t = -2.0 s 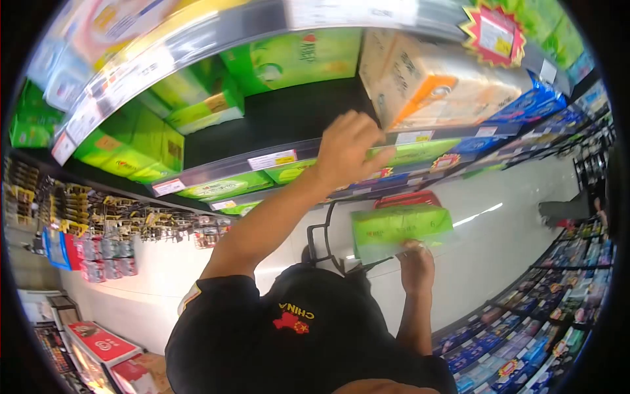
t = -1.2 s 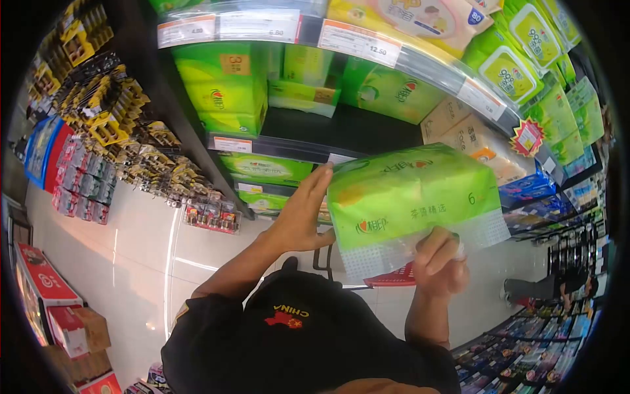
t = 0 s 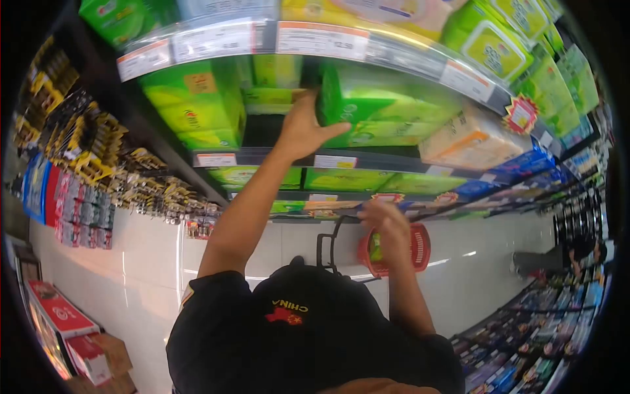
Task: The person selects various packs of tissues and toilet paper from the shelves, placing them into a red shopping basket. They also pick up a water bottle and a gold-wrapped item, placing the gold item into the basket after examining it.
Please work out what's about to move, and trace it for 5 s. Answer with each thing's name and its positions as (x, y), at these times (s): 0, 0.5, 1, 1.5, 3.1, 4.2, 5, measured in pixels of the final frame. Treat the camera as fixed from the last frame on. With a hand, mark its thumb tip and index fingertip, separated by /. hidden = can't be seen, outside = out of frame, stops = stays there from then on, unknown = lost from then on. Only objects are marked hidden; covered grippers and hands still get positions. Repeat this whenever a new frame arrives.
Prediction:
light green 6-pack of tissues: (386, 110) (392, 120) stops
left hand: (347, 127)/(324, 86) (346, 119)/(336, 89) (344, 122)/(335, 92) (350, 143)/(337, 100) (237, 128)/(228, 130) (225, 129)/(222, 106) (227, 129)/(222, 110)
right hand: (388, 218)/(373, 204) (362, 263)/(355, 259) (358, 274)/(353, 270) (354, 274)/(349, 271) (390, 270)/(387, 271) (391, 237)/(387, 237) (393, 256)/(392, 260)

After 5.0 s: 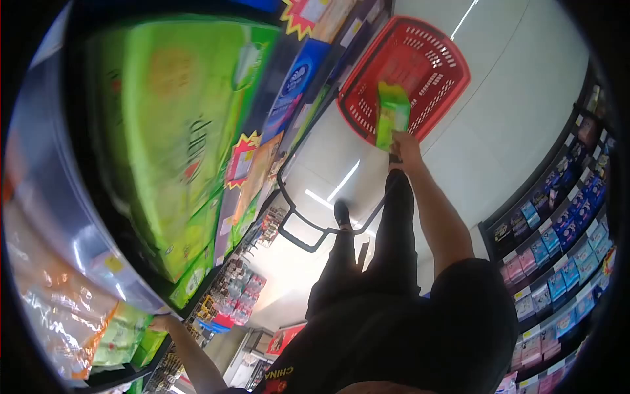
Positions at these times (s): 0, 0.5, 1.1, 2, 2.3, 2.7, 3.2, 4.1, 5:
green and yellow 3-pack of tissues: (392, 116) (321, 241) (194, 372) (173, 371) (166, 367) (149, 373) (146, 364) (145, 355) (143, 346)
left hand: (159, 310)/(149, 313) (148, 318)/(152, 310) (210, 368)/(182, 368) (182, 366)/(169, 377) (181, 363)/(168, 371) (178, 367)/(169, 368) (159, 378)/(151, 383) (154, 373)/(146, 377) (179, 318)/(176, 311)
right hand: (393, 131)/(396, 139) (307, 298)/(309, 294) outside outside outside outside/(156, 392) (163, 393)/(145, 390) (170, 368)/(152, 364) (317, 272)/(321, 265)

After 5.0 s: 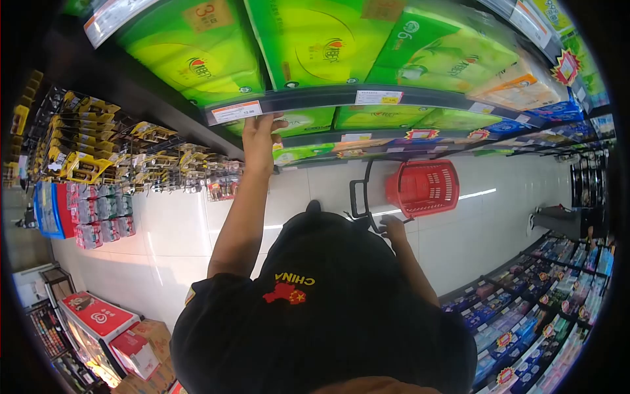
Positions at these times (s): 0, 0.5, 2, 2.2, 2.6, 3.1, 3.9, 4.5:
red wheeled shopping basket: (423, 188) (423, 188) (428, 184) (432, 183) (426, 184) (391, 191) stops
left hand: (271, 113)/(272, 107) (267, 105)/(273, 106) (266, 116)/(271, 118) (275, 116)/(280, 120) (298, 112)/(300, 112) (273, 109)/(275, 104) (278, 156)/(284, 154) (283, 176)/(288, 175)
right hand: (385, 219)/(381, 219) (374, 233)/(374, 232) (356, 218)/(364, 210) (349, 214)/(355, 208) (344, 204)/(347, 204) (356, 197)/(357, 192) (416, 104)/(419, 97) (400, 104)/(404, 107)

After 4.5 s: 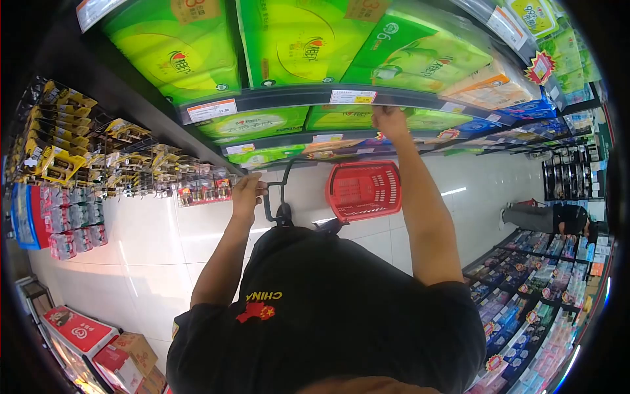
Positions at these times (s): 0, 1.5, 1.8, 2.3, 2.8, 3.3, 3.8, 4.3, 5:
slim green tissue pack: (345, 117) (360, 132) (358, 135) (368, 159) (368, 223) (366, 226) (377, 204) (373, 204) (361, 199)
left hand: (256, 177)/(261, 176) (324, 156)/(316, 139) (318, 153)/(315, 139) (342, 120)/(348, 105) (376, 121)/(388, 105) (389, 111)/(399, 97) (388, 112)/(401, 96) (374, 111)/(394, 94) (375, 112)/(393, 94)
right hand: (372, 104)/(377, 107) (378, 125)/(364, 125) (375, 134)/(363, 138) (396, 173)/(383, 180) (387, 219)/(378, 225) (391, 222)/(384, 226) (403, 198)/(398, 203) (387, 199)/(385, 197) (367, 198)/(364, 199)

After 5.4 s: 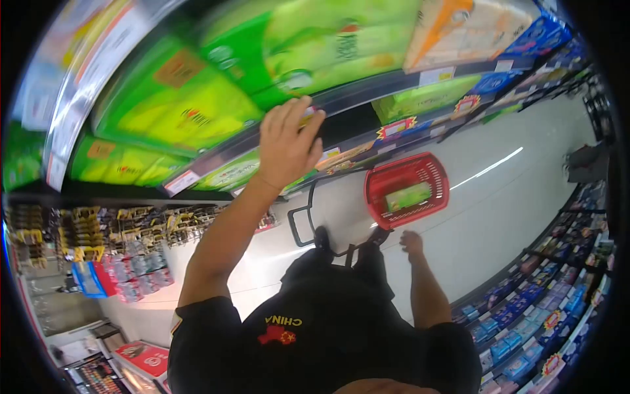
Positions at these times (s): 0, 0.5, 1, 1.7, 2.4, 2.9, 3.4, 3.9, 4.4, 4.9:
large green toilet paper pack: (231, 172) (231, 172) (231, 172) (231, 172) (245, 165) (245, 166) (286, 150) (298, 170) (302, 176) (307, 175)
left hand: (318, 141)/(322, 115) (289, 252)/(288, 246) (262, 257)/(264, 259) (257, 254)/(259, 255) (225, 229)/(230, 223) (228, 233)/(232, 229) (205, 224)/(214, 219) (204, 203)/(228, 198) (220, 208)/(238, 205) (231, 216)/(243, 210)
right hand: (405, 232)/(402, 233) (365, 265)/(368, 264) (332, 218)/(331, 221) (254, 154)/(263, 135) (262, 135)/(266, 132) (258, 151)/(256, 146) (316, 150)/(313, 143) (328, 192)/(328, 183) (309, 232)/(315, 218) (300, 229)/(297, 225)

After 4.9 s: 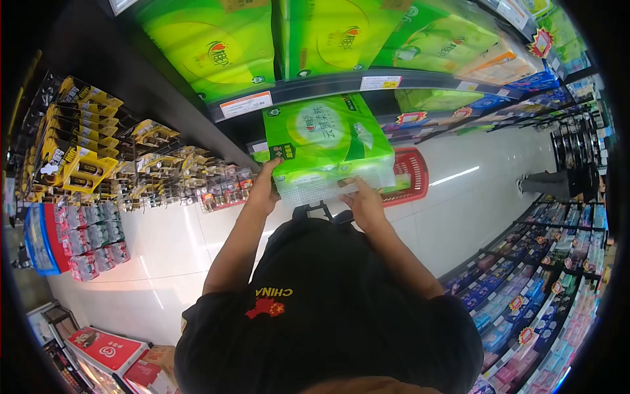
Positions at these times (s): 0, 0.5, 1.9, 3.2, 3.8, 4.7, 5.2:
large green toilet paper pack: (327, 143) (344, 148) (413, 209) (395, 166) stops
left hand: (278, 160)/(283, 159) (289, 166)/(291, 158) (415, 94)/(430, 81) (412, 89)/(434, 75) (414, 93)/(432, 74) (413, 93)/(427, 77) (414, 91)/(427, 76)
right hand: (358, 179)/(352, 176) (376, 189)/(373, 205) (423, 222)/(425, 217) (396, 186)/(395, 191) (441, 148)/(436, 147) (462, 85)/(458, 84) (467, 86)/(464, 86)

